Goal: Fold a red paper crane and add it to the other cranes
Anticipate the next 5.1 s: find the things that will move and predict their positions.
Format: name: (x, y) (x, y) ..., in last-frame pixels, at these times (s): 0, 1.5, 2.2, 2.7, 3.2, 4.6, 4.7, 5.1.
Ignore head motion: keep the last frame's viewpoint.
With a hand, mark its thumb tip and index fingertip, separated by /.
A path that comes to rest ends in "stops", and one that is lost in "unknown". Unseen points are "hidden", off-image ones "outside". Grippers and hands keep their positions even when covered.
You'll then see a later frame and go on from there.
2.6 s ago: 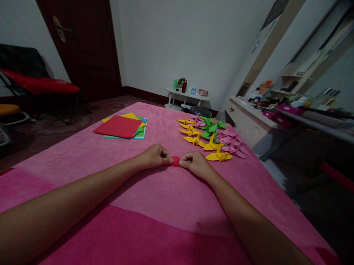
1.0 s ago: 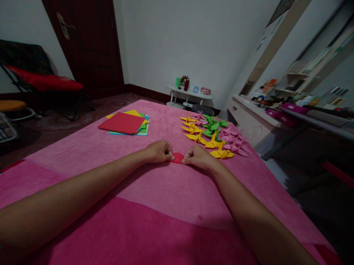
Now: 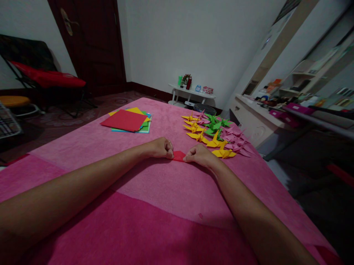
partly folded red paper crane: (179, 156) (181, 157) (181, 156) (186, 142) (190, 143) (175, 163) stops
left hand: (172, 157)/(168, 158) (176, 159)/(174, 160) (178, 162)/(171, 156) (183, 142)/(181, 141) (188, 145)/(184, 146) (175, 160)/(176, 161) (173, 160)/(176, 163) (175, 167)/(178, 168)
right hand: (185, 160)/(188, 162) (187, 162)/(190, 161) (188, 163)/(190, 160) (186, 152)/(190, 156) (185, 150)/(184, 150) (182, 170)/(177, 163) stops

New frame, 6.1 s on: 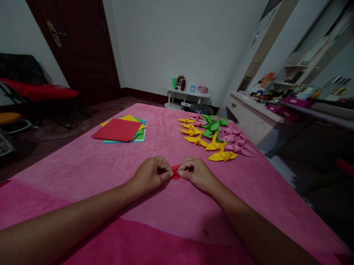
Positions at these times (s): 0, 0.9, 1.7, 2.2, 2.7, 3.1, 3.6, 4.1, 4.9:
partly folded red paper crane: (175, 172) (175, 172) (174, 172) (176, 172) (176, 173) (175, 172) (175, 168) (178, 178) (174, 162)
left hand: (171, 174)/(173, 178) (168, 174)/(167, 176) (166, 174)/(173, 168) (168, 173)/(172, 172) (170, 176)/(175, 176) (170, 179)/(177, 177) (172, 171)/(176, 172) (174, 171)/(176, 168) (178, 162)/(176, 163)
right hand: (182, 173)/(178, 176) (182, 171)/(182, 175) (185, 172)/(186, 174) (187, 172)/(188, 173) (183, 176)/(179, 177) (181, 175)/(180, 176) (182, 166)/(181, 168) (180, 173)/(181, 177) (178, 164)/(181, 173)

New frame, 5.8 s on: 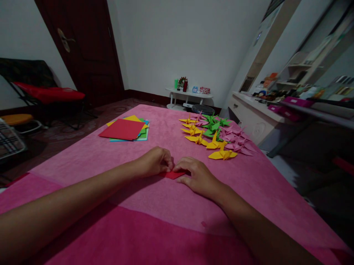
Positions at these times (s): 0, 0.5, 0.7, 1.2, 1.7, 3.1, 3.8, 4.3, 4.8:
partly folded red paper crane: (173, 174) (170, 173) (168, 173) (167, 173) (166, 171) (171, 164) stops
left hand: (169, 170)/(172, 171) (161, 171)/(172, 172) (158, 166)/(166, 167) (158, 167)/(165, 168) (158, 165)/(164, 165) (164, 156)/(167, 163) (161, 151)/(165, 161) (162, 152)/(163, 160) (165, 156)/(165, 166)
right hand: (177, 180)/(174, 174) (177, 178)/(175, 177) (177, 177)/(175, 178) (177, 176)/(175, 178) (175, 174)/(177, 175) (169, 166)/(165, 165) (169, 165)/(167, 163) (170, 165)/(173, 168) (171, 164)/(171, 166)

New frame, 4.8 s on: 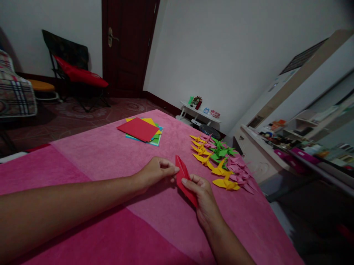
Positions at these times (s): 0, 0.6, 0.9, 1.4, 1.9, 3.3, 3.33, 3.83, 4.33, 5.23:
partly folded red paper crane: (185, 181) (184, 189) (182, 191) (186, 194) stops
left hand: (181, 170)/(176, 179) (179, 177)/(185, 179) (176, 182)/(184, 187) (179, 196)/(188, 198) (182, 190)/(182, 194) (182, 189)/(179, 192) stops
right hand: (183, 180)/(181, 181) (185, 192)/(190, 195) (185, 194)/(188, 188) (186, 206)/(184, 197) (190, 192)/(190, 200) (194, 198)/(196, 203) (193, 197)/(196, 202) (191, 196)/(195, 203) stops

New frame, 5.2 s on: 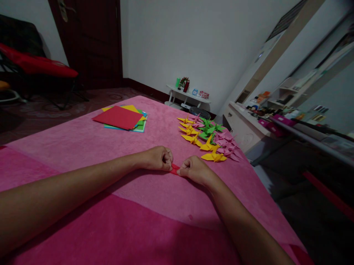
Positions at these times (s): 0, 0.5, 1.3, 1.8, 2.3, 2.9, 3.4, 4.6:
partly folded red paper crane: (175, 170) (175, 170) (172, 168) (182, 151) (176, 147) (180, 154) (180, 151) (169, 160)
left hand: (171, 169)/(167, 172) (168, 170)/(167, 171) (161, 169)/(166, 163) (171, 141)/(172, 150) (179, 143)/(177, 148) (181, 150)/(182, 153) (184, 151)/(183, 159) (163, 165)/(169, 157)
right hand: (179, 173)/(185, 177) (181, 173)/(186, 176) (186, 177)/(185, 170) (182, 159)/(186, 164) (185, 148)/(184, 154) (184, 152)/(185, 158) (183, 151)/(185, 156) (175, 164)/(176, 160)

